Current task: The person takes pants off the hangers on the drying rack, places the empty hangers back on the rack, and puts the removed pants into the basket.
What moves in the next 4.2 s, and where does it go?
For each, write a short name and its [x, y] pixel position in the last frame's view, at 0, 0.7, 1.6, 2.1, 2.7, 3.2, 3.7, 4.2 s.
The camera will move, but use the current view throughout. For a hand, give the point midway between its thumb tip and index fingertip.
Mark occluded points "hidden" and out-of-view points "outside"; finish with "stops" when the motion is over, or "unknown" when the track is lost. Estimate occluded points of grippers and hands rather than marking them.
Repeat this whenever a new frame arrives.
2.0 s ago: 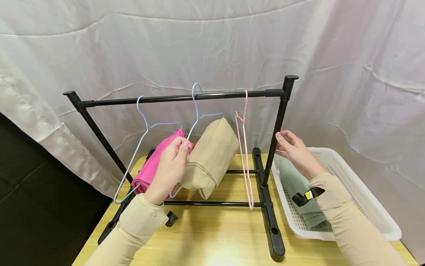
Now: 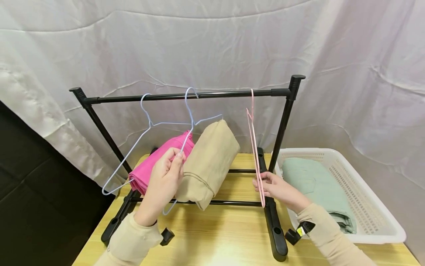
beige folded pants: [209, 163] [210, 172] [209, 175] [210, 175] [210, 173] [209, 168] [213, 175] [220, 178]
blue wire hanger: [193, 129] [196, 136] [192, 139] [188, 139] [184, 141] [185, 141] [195, 149] [201, 147]
left hand: [185, 158] [188, 168] [185, 172] [181, 172] [177, 173] [180, 176] [190, 184] [194, 182]
right hand: [256, 181] [232, 185] [220, 179] [219, 177] [215, 170] [213, 162] [211, 166] [217, 166]

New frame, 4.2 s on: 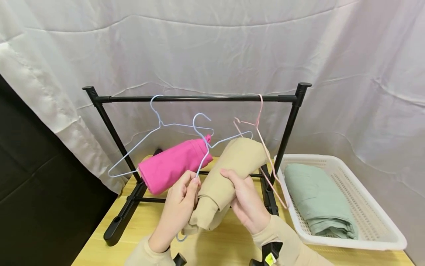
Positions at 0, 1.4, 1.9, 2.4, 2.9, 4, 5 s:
beige folded pants: [226, 180] [224, 176] [223, 177] [221, 176] [219, 174] [221, 174] [235, 163]
blue wire hanger: [209, 149] [193, 150] [189, 156] [185, 161] [188, 170] [188, 173] [190, 165]
left hand: [201, 182] [186, 182] [183, 188] [181, 194] [183, 199] stops
right hand: [223, 168] [227, 157] [226, 156] [224, 155] [221, 153] [229, 147] [254, 127]

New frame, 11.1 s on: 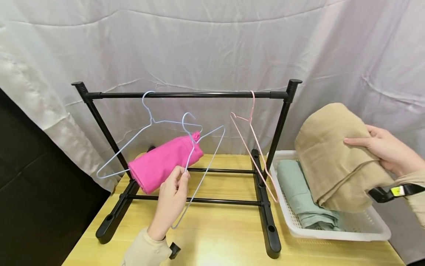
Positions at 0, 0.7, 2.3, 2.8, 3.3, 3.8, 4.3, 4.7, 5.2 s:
beige folded pants: [337, 157] [316, 169] [341, 167] [327, 174] [317, 179] [315, 179] [312, 184] stops
blue wire hanger: [195, 145] [197, 146] [203, 149] [203, 150] [205, 151] [207, 151] [206, 152] [203, 149] [202, 143]
left hand: [191, 177] [192, 177] [197, 178] [197, 180] [198, 181] [200, 181] [200, 181] [198, 179] [198, 174]
right hand: [343, 137] [317, 150] [350, 144] unknown

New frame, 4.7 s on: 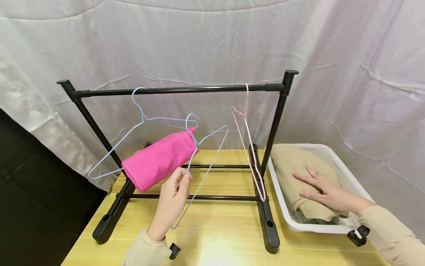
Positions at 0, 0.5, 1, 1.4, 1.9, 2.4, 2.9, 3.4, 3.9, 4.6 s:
blue wire hanger: [197, 146] [196, 140] [194, 131] [191, 122] [191, 114] [200, 113] [208, 117] stops
left hand: [193, 177] [192, 172] [191, 162] [189, 153] [190, 141] [198, 139] [205, 145] [202, 147] [168, 129] unknown
right hand: [299, 184] [301, 161] [287, 138] [278, 132] [271, 130] [269, 133] stops

